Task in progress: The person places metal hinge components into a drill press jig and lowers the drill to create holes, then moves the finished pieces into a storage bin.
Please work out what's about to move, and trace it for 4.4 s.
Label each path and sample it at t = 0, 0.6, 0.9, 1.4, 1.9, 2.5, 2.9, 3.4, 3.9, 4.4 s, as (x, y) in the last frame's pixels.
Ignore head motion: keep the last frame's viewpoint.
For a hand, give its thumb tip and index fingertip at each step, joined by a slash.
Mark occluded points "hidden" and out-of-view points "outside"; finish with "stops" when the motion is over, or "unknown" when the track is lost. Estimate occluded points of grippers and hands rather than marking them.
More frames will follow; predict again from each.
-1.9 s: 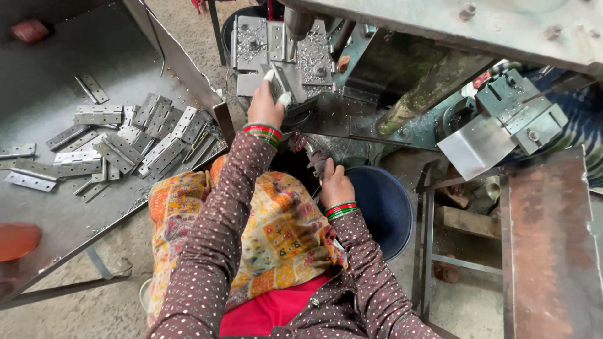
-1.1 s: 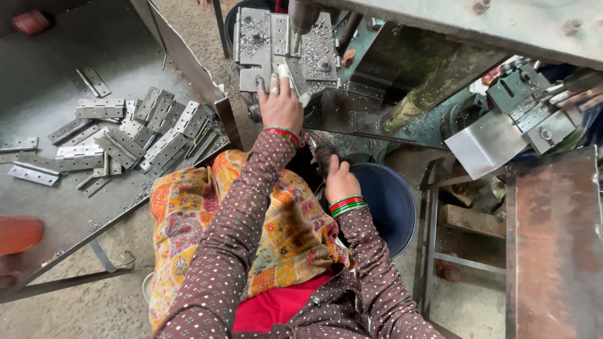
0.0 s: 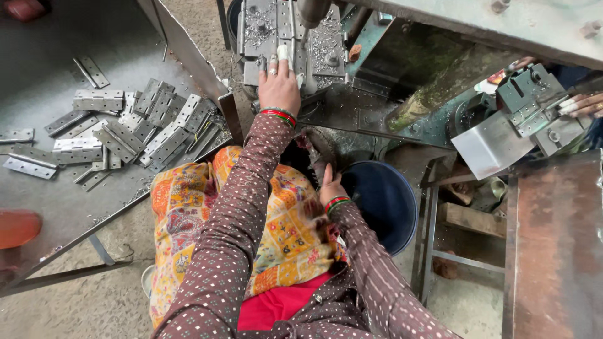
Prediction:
cloth-wrapped drill press lever: (318, 164) (318, 163) (322, 155) (322, 161) (323, 161) (326, 163) (325, 149) (328, 150) (323, 141) (323, 144)
steel butt hinge: (291, 55) (287, 46) (288, 42) (292, 39) (293, 27) (299, 25) (292, 50) (297, 50) (297, 75) (280, 44)
left hand: (291, 81)/(288, 74) (289, 71)/(285, 67) (287, 72)/(285, 69) (289, 73)/(288, 71) (290, 64)/(290, 64) (293, 60)/(292, 61) (295, 96)/(292, 94) (291, 81)/(289, 74) (286, 91)/(285, 88) (276, 79)/(273, 69)
right hand: (325, 186)/(333, 162) (320, 187)/(331, 164) (319, 184)/(336, 156) (320, 189)/(337, 160) (319, 186)/(336, 158) (322, 189)/(339, 160) (322, 172)/(338, 151) (323, 171)/(340, 152) (333, 158)/(338, 146) (322, 166)/(335, 149)

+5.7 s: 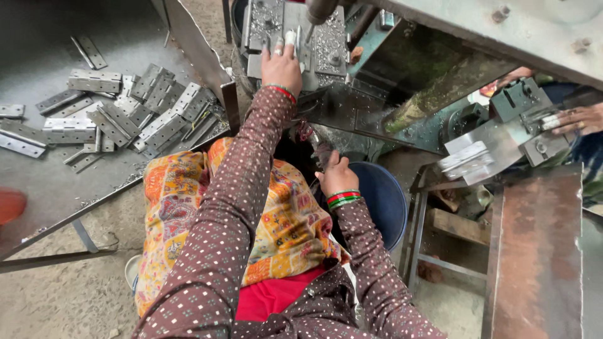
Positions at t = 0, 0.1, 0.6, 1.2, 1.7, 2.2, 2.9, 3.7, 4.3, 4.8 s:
cloth-wrapped drill press lever: (323, 153) (317, 161) (321, 163) (319, 157) (322, 159) (324, 155) (335, 159) (330, 147) (326, 153) (321, 166)
steel butt hinge: (298, 45) (299, 42) (300, 40) (300, 30) (304, 19) (301, 26) stops
steel butt hinge: hidden hidden hidden hidden hidden hidden (182, 132) (284, 60) (298, 62) (301, 53)
left hand: (294, 67)/(292, 66) (295, 63)/(294, 62) (297, 61)/(295, 62) (293, 61)/(292, 62) (297, 56)/(296, 58) (222, 122)/(220, 104) (177, 139)/(177, 135) (288, 77)/(286, 68) (298, 83)/(295, 79) (299, 76)/(296, 72)
right hand: (316, 180)/(336, 156) (314, 182)/(330, 158) (314, 186)/(335, 158) (313, 186)/(332, 155) (317, 186)/(336, 157) (322, 170)/(340, 153) (331, 176)/(352, 163) (327, 165)/(347, 151) (323, 170)/(342, 158) (315, 191)/(335, 165)

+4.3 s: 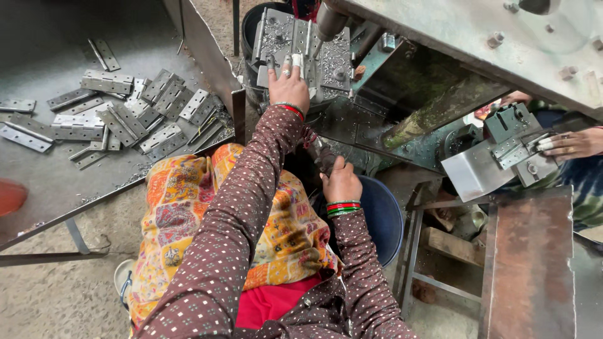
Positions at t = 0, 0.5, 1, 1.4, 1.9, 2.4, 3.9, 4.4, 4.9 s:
cloth-wrapped drill press lever: (325, 158) (319, 172) (320, 171) (327, 167) stops
steel butt hinge: (302, 72) (306, 64) (311, 57) (310, 56) (312, 48) (307, 49) (291, 83) (306, 71) (305, 63)
left hand: (302, 90)/(299, 88) (303, 84)/(301, 81) (307, 76)/(306, 74) (304, 75)/(303, 73) (305, 75)/(304, 73) (303, 82)/(301, 83) (291, 102)/(285, 89) (304, 86)/(301, 80) (302, 79)/(300, 78)
right hand: (321, 174)/(340, 163) (313, 197)/(332, 172) (313, 198)/(335, 173) (318, 194)/(340, 173) (317, 193)/(340, 170) (317, 191)/(337, 165) (320, 181)/(338, 167) (321, 186)/(339, 166) (317, 193)/(339, 167)

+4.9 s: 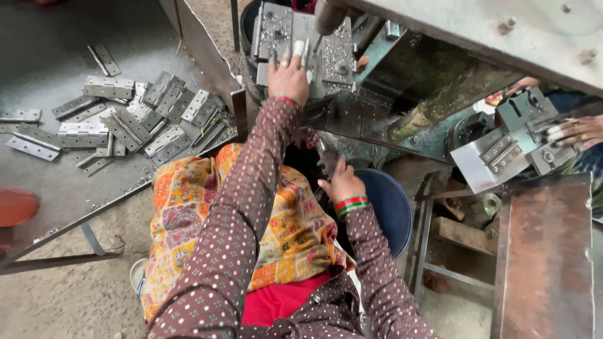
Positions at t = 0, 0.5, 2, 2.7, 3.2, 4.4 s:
cloth-wrapped drill press lever: (329, 160) (327, 161) (323, 173) (328, 168) (328, 168) (331, 161)
steel butt hinge: (305, 57) (304, 50) (305, 40) (309, 44) stops
steel butt hinge: hidden hidden hidden hidden (128, 142) (309, 78)
left hand: (302, 75)/(300, 74) (300, 73)/(300, 72) (303, 96)/(303, 92) (157, 151)/(127, 131) (149, 137)/(146, 132) (308, 103)/(303, 97)
right hand: (321, 189)/(343, 163) (317, 190)/(341, 161) (317, 201)/(336, 170) (323, 188)/(343, 172) (324, 187)/(344, 171) (325, 183)/(344, 169)

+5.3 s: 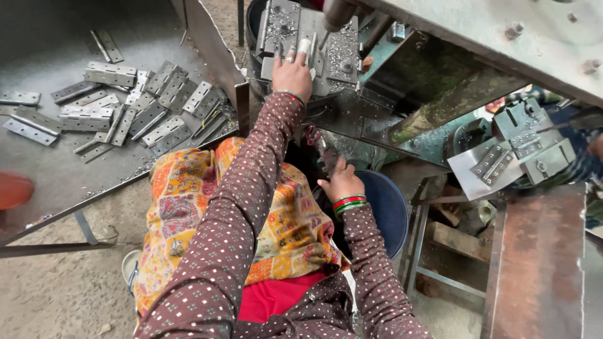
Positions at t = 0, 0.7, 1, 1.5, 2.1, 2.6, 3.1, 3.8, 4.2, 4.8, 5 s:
steel butt hinge: (312, 55) (309, 37) (308, 40) (309, 40) (308, 32) (311, 28) (306, 71) (315, 63) (300, 71) (304, 65) (307, 60)
left hand: (306, 75)/(304, 77) (302, 62)/(300, 62) (301, 66)/(300, 67) (302, 66)/(301, 67) (301, 60)/(300, 61) (304, 57)/(302, 60) (299, 98)/(299, 87) (310, 68)/(305, 59) (286, 76)/(283, 60) (304, 89)/(299, 80) (309, 83)/(303, 79)

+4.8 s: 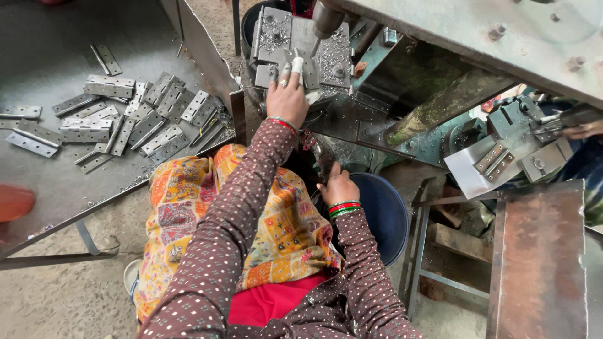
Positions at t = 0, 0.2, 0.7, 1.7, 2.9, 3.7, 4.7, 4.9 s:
steel butt hinge: (303, 72) (306, 67) (305, 63) (306, 61) (311, 40) stops
steel butt hinge: hidden hidden hidden hidden hidden (95, 135) (198, 67) (276, 78)
left hand: (303, 94)/(298, 86) (308, 89)/(302, 85) (304, 89)/(300, 85) (300, 83)/(298, 84) (305, 74)/(304, 76) (120, 149)/(113, 142) (184, 93)/(176, 81) (288, 97)/(287, 83)

